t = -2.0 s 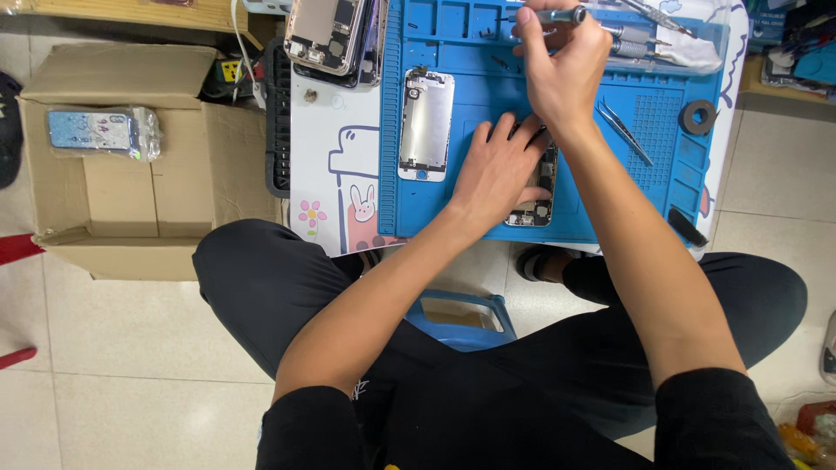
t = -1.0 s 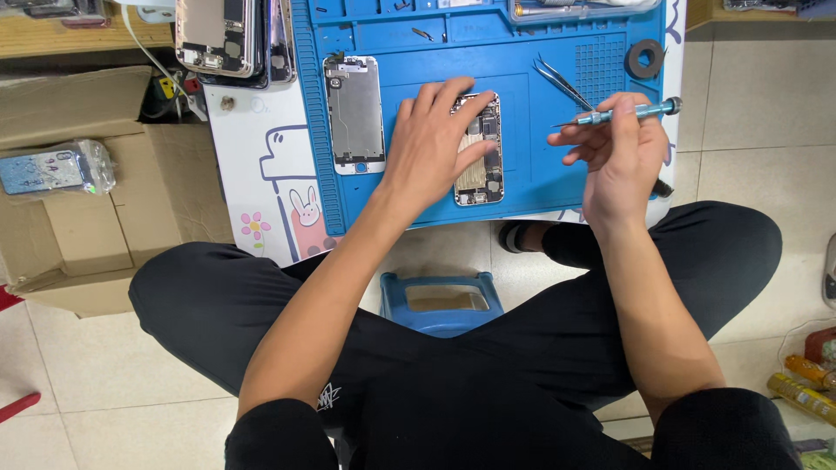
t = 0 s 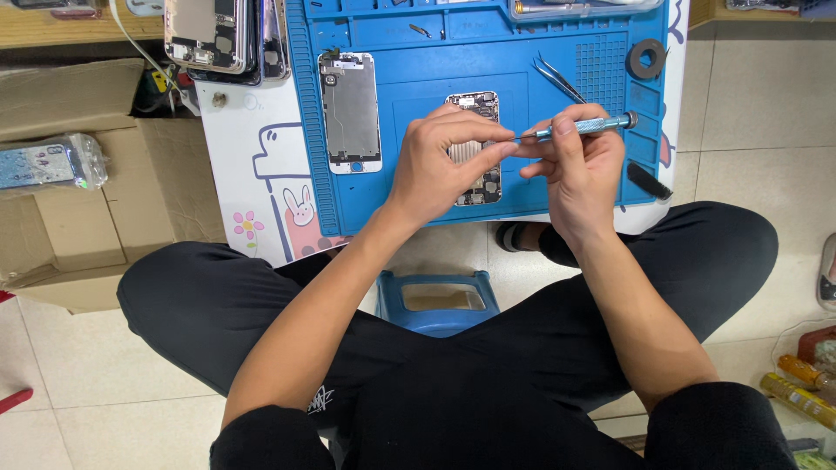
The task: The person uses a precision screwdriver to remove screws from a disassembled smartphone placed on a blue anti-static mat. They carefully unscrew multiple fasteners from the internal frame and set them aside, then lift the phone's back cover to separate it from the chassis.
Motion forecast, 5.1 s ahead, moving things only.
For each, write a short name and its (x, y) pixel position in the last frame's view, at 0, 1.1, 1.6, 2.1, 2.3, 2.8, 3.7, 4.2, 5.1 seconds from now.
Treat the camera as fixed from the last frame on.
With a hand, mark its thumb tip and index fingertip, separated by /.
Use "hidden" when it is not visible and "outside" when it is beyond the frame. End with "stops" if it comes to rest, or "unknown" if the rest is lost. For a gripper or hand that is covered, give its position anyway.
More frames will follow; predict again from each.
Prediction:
blue precision screwdriver: (581, 127) (578, 131) (579, 131) (596, 124) (639, 108) (657, 103) (549, 116) stops
open phone chassis with exposed components: (474, 149) (474, 149) (474, 149) (474, 149) (472, 149) (441, 135) stops
left hand: (508, 143)/(515, 137) (503, 144)/(509, 138) (503, 143)/(511, 139) (506, 213)/(515, 77) (456, 230)/(513, 153) (488, 199)/(469, 128) (485, 178)/(486, 136) (485, 178)/(485, 136) (485, 180)/(489, 122)
right hand: (564, 119)/(559, 123) (550, 124)/(551, 128) (551, 125)/(552, 127) (571, 114)/(569, 118) (630, 94)/(621, 98) (644, 85)/(633, 90) (517, 113)/(523, 117) stops

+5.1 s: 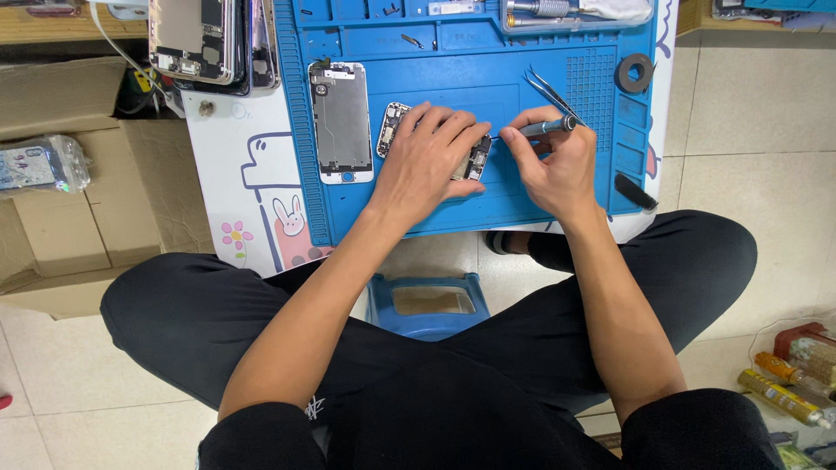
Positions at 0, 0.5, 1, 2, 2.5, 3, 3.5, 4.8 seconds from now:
left hand: (477, 190)/(482, 134) (477, 190)/(478, 139) (475, 188)/(476, 139) (477, 189)/(481, 141) (475, 188)/(479, 140) (476, 188)/(480, 140) (476, 188)/(479, 141) (492, 155)/(493, 132)

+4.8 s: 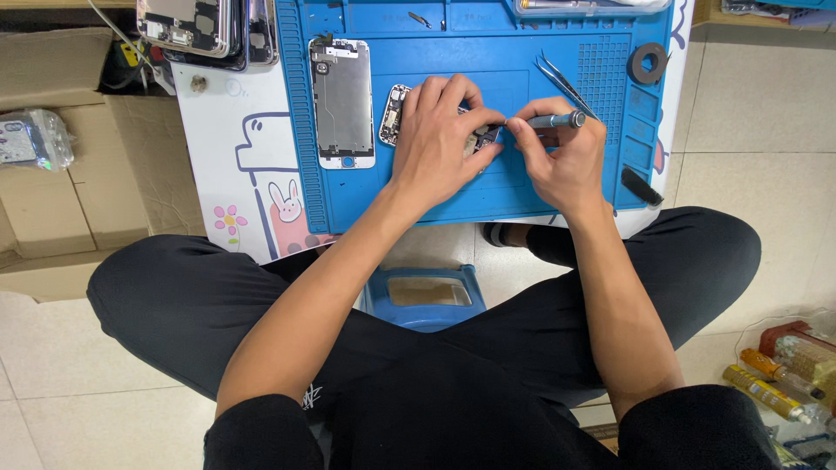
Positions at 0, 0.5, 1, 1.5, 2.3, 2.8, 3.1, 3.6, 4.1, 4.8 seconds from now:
right hand: (514, 118)/(518, 121) (514, 119)/(517, 123) (512, 120)/(515, 124) (500, 120)/(510, 123) (524, 116)/(529, 117) (531, 117)/(531, 122) (530, 118)/(531, 123) (530, 119)/(528, 123) (512, 120)/(516, 124) (527, 130)/(517, 95)

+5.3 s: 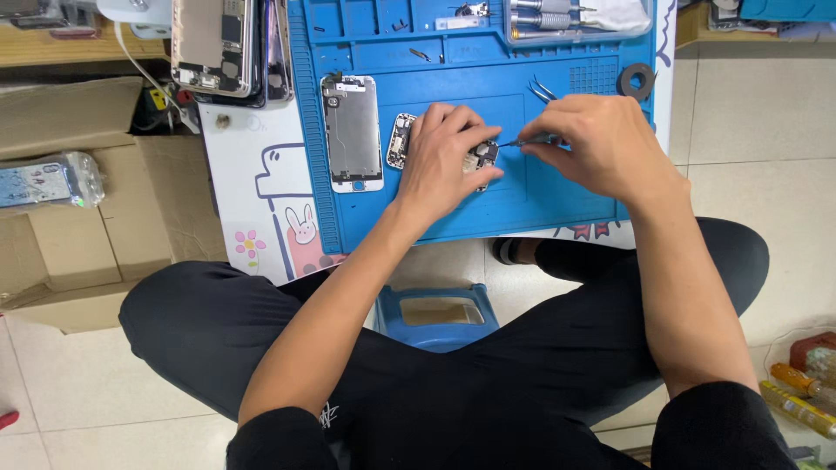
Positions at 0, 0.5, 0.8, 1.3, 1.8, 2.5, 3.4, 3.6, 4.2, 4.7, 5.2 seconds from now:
blue precision screwdriver: (543, 140) (540, 133) (535, 140) (530, 142) (547, 136) (545, 136) (551, 122) (565, 117) (579, 102) (604, 87) (474, 151)
left hand: (496, 174)/(496, 139) (494, 176)/(492, 146) (494, 176)/(493, 147) (499, 179)/(496, 142) (499, 179)/(489, 151) (500, 173)/(488, 150) (498, 177)/(490, 155) (496, 174)/(489, 155) (486, 184)/(484, 144) (449, 178)/(436, 132) (374, 158)/(305, 103)
right hand: (533, 146)/(532, 142) (532, 139)/(530, 132) (525, 144)/(532, 139) (509, 151)/(524, 136) (530, 138)/(531, 137) (526, 139)/(528, 137) (528, 126)/(533, 132) (542, 116)/(548, 119) (562, 102)/(565, 82) (584, 78)/(584, 91) (460, 195)/(467, 133)

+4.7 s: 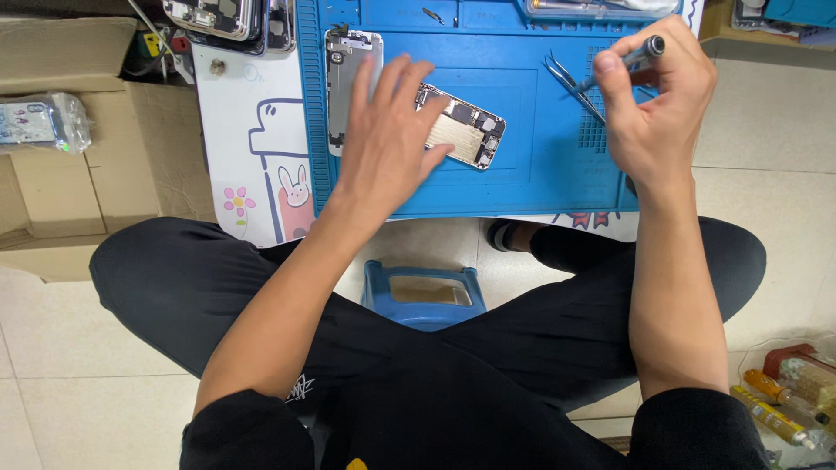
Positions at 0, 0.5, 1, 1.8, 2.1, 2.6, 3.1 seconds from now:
blue precision screwdriver: (624, 63) (480, 123) (508, 117) (520, 116) (503, 120) (410, 127) (378, 127)
open phone chassis with exposed components: (451, 125) (444, 124) (469, 110) (484, 98) (469, 102) (384, 102) (355, 106)
white phone screen panel with metal backing: (353, 91) (357, 94) (353, 94) (354, 94) (347, 93) (285, 66) (285, 53)
left hand: (451, 149)/(442, 98) (375, 121)/(306, 53) (372, 117)/(317, 64) (383, 110)/(317, 35) (371, 121)/(322, 69) (318, 96)/(252, 36) (322, 86)/(256, 31)
right hand: (605, 50)/(603, 65) (460, 169)/(474, 103) (477, 153)/(512, 102) (482, 144)/(530, 98) (460, 147)/(511, 106) (368, 142)/(422, 107) (337, 139)/(385, 106)

